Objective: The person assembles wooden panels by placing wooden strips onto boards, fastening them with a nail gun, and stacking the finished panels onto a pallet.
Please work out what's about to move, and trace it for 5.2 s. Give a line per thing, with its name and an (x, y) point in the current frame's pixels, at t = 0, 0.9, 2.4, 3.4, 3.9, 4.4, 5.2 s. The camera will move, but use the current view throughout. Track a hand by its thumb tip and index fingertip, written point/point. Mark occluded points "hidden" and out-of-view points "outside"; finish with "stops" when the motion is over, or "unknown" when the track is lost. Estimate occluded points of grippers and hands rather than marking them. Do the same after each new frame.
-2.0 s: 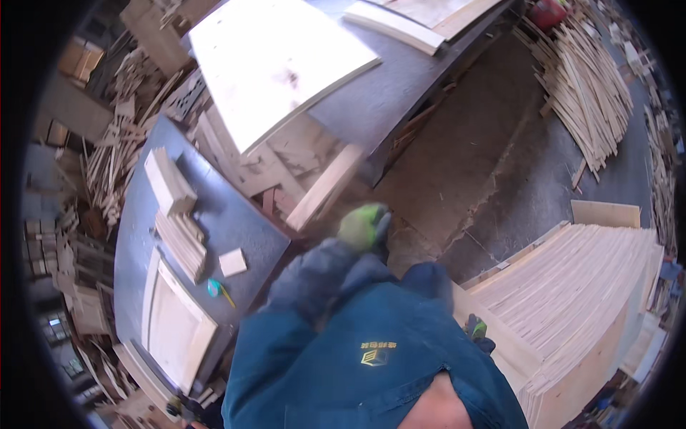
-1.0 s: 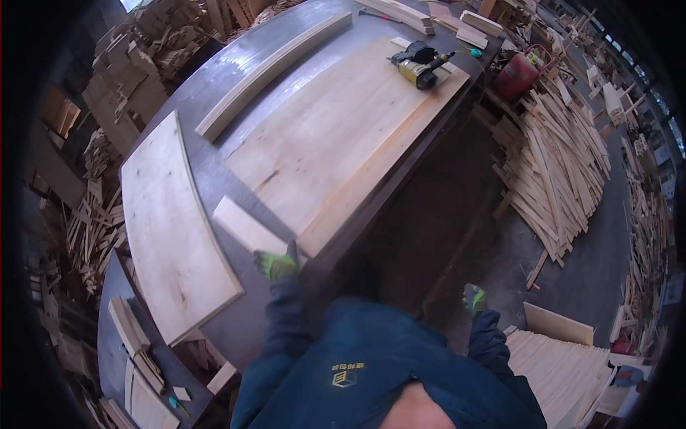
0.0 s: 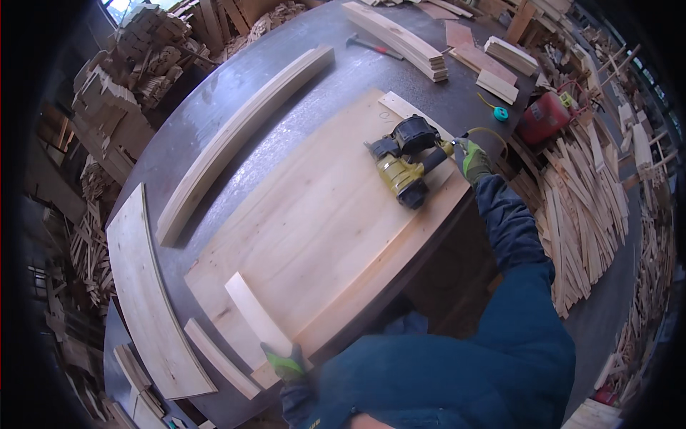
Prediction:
short pale wooden strip: (260, 319) (252, 293) (228, 285) (267, 309) stops
yellow and black nail gun: (407, 159) (372, 213) (296, 259) (313, 250) stops
small square wooden block: (185, 411) (185, 411) (185, 411) (185, 411) (185, 411) (184, 420) (232, 415)
left hand: (300, 345)/(267, 343) (286, 324)/(251, 322) (255, 318)/(230, 315) (344, 400)/(333, 403) outside (185, 417)/(183, 424) (251, 403)/(240, 390)
right hand: (461, 143)/(465, 140) (373, 232)/(365, 225) (319, 279)/(305, 268) (409, 260)/(383, 242) (288, 376)/(278, 366) (257, 416)/(240, 402) (261, 388)/(269, 385)

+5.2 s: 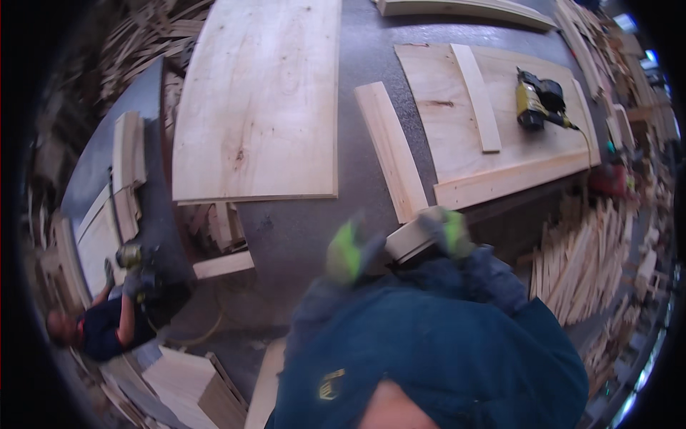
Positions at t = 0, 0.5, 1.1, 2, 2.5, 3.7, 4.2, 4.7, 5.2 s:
short pale wooden strip: (478, 97) (478, 97) (478, 97) (428, 121) (427, 129) (427, 134) (426, 133) (420, 140) (421, 137)
short pale wooden strip: (392, 150) (367, 148) (268, 163) stops
short pale wooden strip: (381, 153) (362, 149) (255, 164) stops
yellow and black nail gun: (539, 102) (539, 102) (539, 102) (539, 102) (539, 102) (539, 102) (539, 102) (539, 102) (558, 126)
small square wooden block: (409, 240) (524, 209) (436, 191) (364, 190) stops
left hand: (382, 236)/(365, 213) (384, 182)/(355, 171) (402, 180)/(391, 172) (437, 141)/(399, 118) (442, 145)/(401, 112) (439, 141)/(399, 108) (439, 141)/(400, 108) (435, 152)/(396, 119) (442, 149)/(400, 118)
right hand: (426, 215)/(426, 217) (514, 188)/(510, 188) (431, 170)/(433, 157) (442, 172)/(452, 151) (442, 182)/(446, 166) (445, 177)/(444, 166) (444, 177)/(444, 166) (559, 140)/(560, 115) (562, 136)/(558, 125)

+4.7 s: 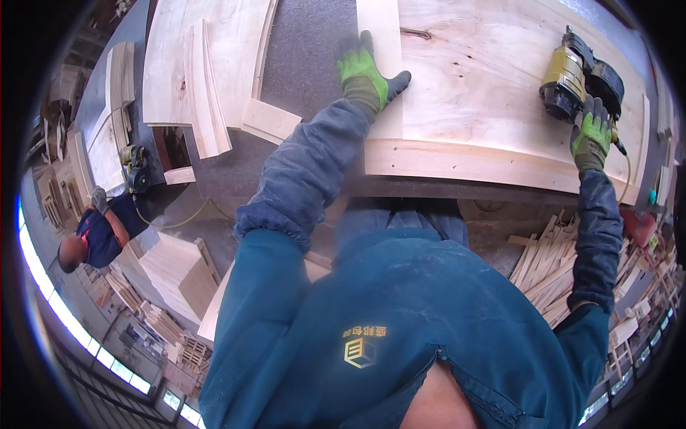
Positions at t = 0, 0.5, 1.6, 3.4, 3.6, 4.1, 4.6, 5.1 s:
short pale wooden strip: (383, 61) (390, 57) (400, 48) (431, 32) (431, 32) (431, 32) (438, 24) (436, 17)
yellow and black nail gun: (580, 83) (580, 102) (443, 155) (573, 53) stops
small square wooden block: (270, 122) (270, 122) (270, 122) (377, 10) outside outside stops
left hand: (408, 77)/(364, 34) (417, 74)/(372, 33) (428, 75)/(384, 33) (388, 34)/(389, 28) (377, 6)/(371, 6) (398, 0)/outside outside outside
right hand: (586, 120)/(595, 92) (585, 117)/(585, 101) (463, 175)/(468, 166) (435, 6)/(443, 1) outside outside outside outside

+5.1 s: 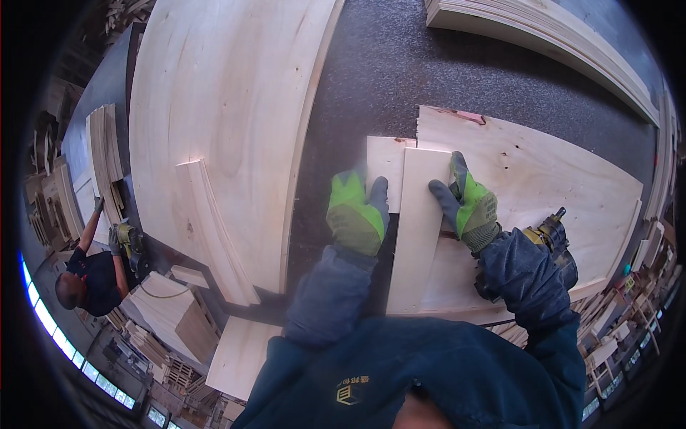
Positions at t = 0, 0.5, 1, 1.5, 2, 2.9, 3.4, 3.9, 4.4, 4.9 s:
short pale wooden strip: (419, 227) (419, 227) (425, 219) (420, 268) stops
yellow and black nail gun: (541, 253) (541, 253) (541, 253) (541, 253) (531, 245) (499, 231) (475, 304) (491, 347) (478, 324) (492, 324)
small square wooden block: (387, 173) (385, 175) (388, 170) (377, 146) (380, 143) (385, 143) (386, 140) (355, 111) (426, 262) (481, 275)
left hand: (383, 184)/(367, 162) (388, 183)/(365, 164) (408, 188)/(370, 161) (401, 172)/(359, 159) (405, 164)/(366, 152) (409, 166)/(366, 147) (411, 159)/(369, 142) (346, 117)/(345, 113) (428, 274)/(427, 265) (486, 284)/(488, 278)
right hand: (438, 186)/(463, 152) (437, 188)/(461, 153) (441, 188)/(466, 150) (525, 288)/(539, 262) (524, 271)/(540, 246) (498, 245)/(492, 240) (469, 320)/(472, 298) (473, 362)/(485, 345) (467, 341)/(472, 338) (490, 334)/(488, 331)

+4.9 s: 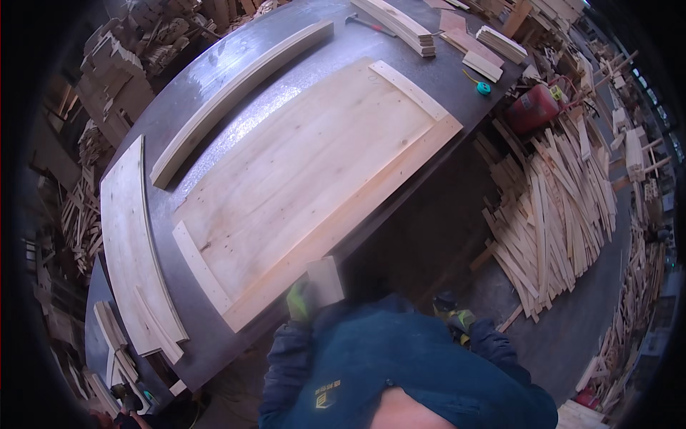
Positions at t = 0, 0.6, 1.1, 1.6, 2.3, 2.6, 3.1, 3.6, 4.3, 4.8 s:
short pale wooden strip: (159, 325) (159, 325) (159, 325) (159, 325) (159, 325) (159, 325) (174, 355) (188, 323) (359, 176) (362, 169)
yellow and black nail gun: (448, 311) (440, 130) (458, 137) (488, 119) stops
small square wooden block: (325, 281) (353, 232) (424, 188) (439, 102) (459, 93) stops
left hand: (315, 281)/(318, 277) (345, 230)/(345, 223) (417, 207)/(412, 200) (394, 316)/(378, 320) (364, 365)/(356, 371) (249, 373)/(239, 377) (205, 354)/(186, 362) (226, 337)/(209, 344) (366, 199)/(359, 195) (379, 173)/(348, 163)
right hand: (452, 320)/(453, 320) (463, 146)/(465, 136) (439, 185)/(430, 183) (435, 109)/(437, 100) (391, 153)/(393, 138) (344, 255)/(336, 240) (350, 264)/(341, 246) (323, 259)/(318, 237) (418, 183)/(423, 166) (425, 186)/(428, 169)

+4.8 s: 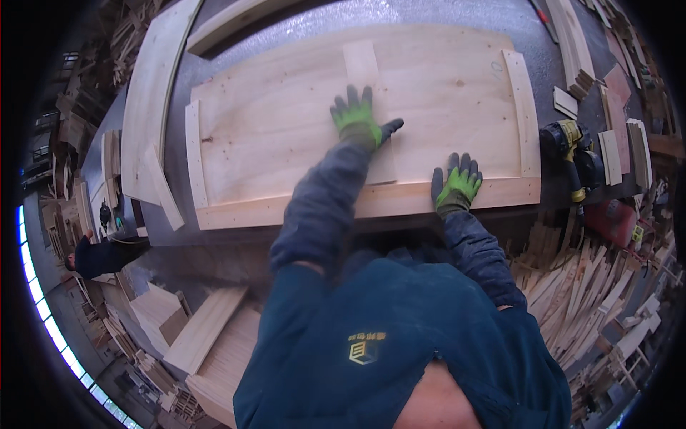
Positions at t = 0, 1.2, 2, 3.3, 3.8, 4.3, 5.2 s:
short pale wooden strip: (369, 109) (359, 168) (326, 175) (350, 107) (347, 107) (360, 94) (355, 119)
left hand: (396, 123)/(366, 91) (404, 186)/(375, 159) (328, 332)/(318, 332) (379, 120)/(354, 85) (379, 114)/(354, 87) (383, 107)/(357, 79) (382, 123)/(353, 94)
right hand: (442, 171)/(460, 154) (447, 199)/(463, 182) (358, 199)/(380, 173) (440, 159)/(464, 147) (440, 160)/(462, 147) (448, 152)/(469, 138) (549, 170)/(567, 156)

